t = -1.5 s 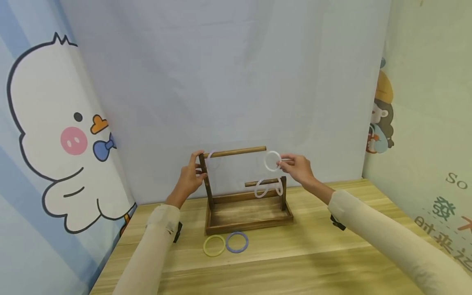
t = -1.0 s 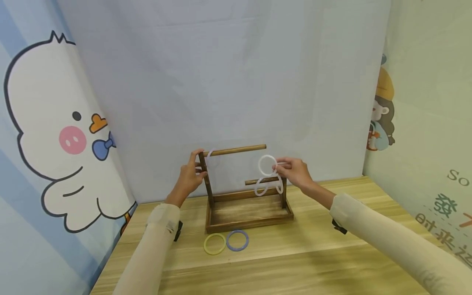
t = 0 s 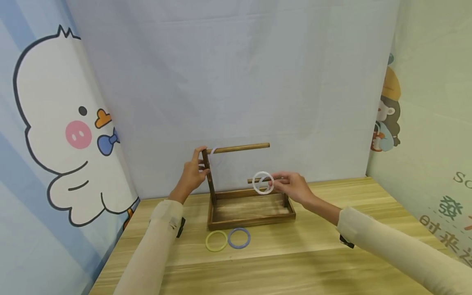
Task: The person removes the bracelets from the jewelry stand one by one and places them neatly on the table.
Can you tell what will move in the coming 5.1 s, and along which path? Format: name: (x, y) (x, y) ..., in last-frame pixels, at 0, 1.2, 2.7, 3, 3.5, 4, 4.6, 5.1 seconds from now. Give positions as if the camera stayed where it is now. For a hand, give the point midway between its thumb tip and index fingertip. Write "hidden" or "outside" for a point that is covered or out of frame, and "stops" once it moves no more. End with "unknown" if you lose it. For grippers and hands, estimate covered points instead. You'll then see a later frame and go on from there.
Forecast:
white bangle bracelet: (263, 183) (260, 218) (261, 233) stops
right hand: (267, 179) (262, 209) (264, 224) (265, 226) (265, 228) (265, 226) (263, 218) (254, 211)

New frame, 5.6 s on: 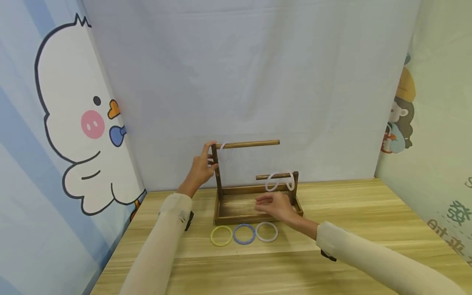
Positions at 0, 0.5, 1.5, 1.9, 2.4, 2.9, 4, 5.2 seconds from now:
lavender bangle bracelet: (223, 153) (223, 153) (223, 153) (223, 153) (223, 153) (223, 154) (229, 153) (246, 152)
right hand: (251, 201) (241, 191) (229, 167) (225, 162) (221, 159) (217, 159) (226, 158) (245, 152)

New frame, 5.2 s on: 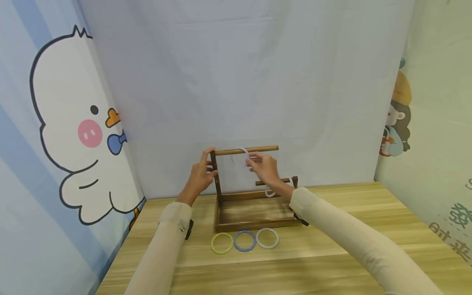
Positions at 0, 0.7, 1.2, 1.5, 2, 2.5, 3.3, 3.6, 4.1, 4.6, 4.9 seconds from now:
lavender bangle bracelet: (244, 157) (254, 156) (264, 155) (268, 155) (272, 153) (280, 150) (288, 156) (288, 158) (288, 166) (288, 179) (287, 185)
right hand: (243, 157) (257, 156) (266, 155) (269, 154) (275, 152) (282, 150) (291, 155) (291, 157) (291, 164) (292, 175) (291, 181)

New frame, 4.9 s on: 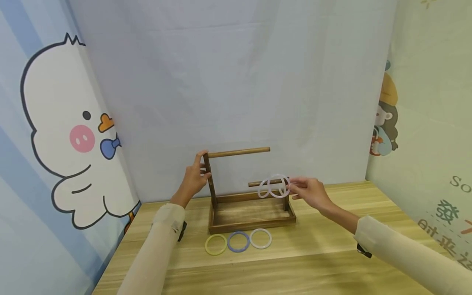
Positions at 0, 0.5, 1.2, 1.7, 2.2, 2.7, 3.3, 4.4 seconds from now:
lavender bangle bracelet: (279, 186) (279, 200) (280, 219) (281, 229) (282, 232) (283, 235) stops
right hand: (283, 182) (282, 194) (282, 211) (283, 219) (284, 224) (285, 225) (286, 228) (285, 224)

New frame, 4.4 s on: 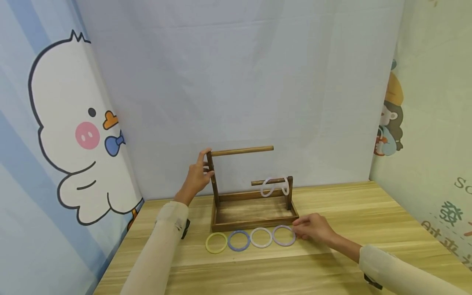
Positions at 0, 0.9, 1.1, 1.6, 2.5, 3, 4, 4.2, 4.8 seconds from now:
pale lilac bangle bracelet: (267, 188) (267, 188) (267, 188) (267, 188) (266, 188) (265, 189) (265, 189) (264, 189) (257, 190)
right hand: (287, 223) (273, 203) (270, 200) (262, 193) (255, 191) (256, 191) (267, 188) (265, 188) (258, 188)

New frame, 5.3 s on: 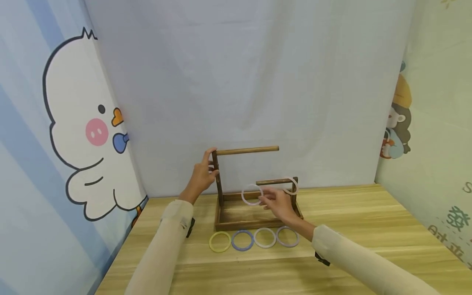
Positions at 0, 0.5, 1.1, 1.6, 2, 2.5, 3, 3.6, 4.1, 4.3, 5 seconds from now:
pale lilac bangle bracelet: (252, 195) (244, 210) (238, 225) (235, 237) (232, 247) (232, 257) (230, 258) stops
right hand: (255, 192) (247, 204) (241, 217) (239, 227) (236, 234) (236, 242) (235, 246) (235, 247) (236, 250) (236, 250) (248, 240)

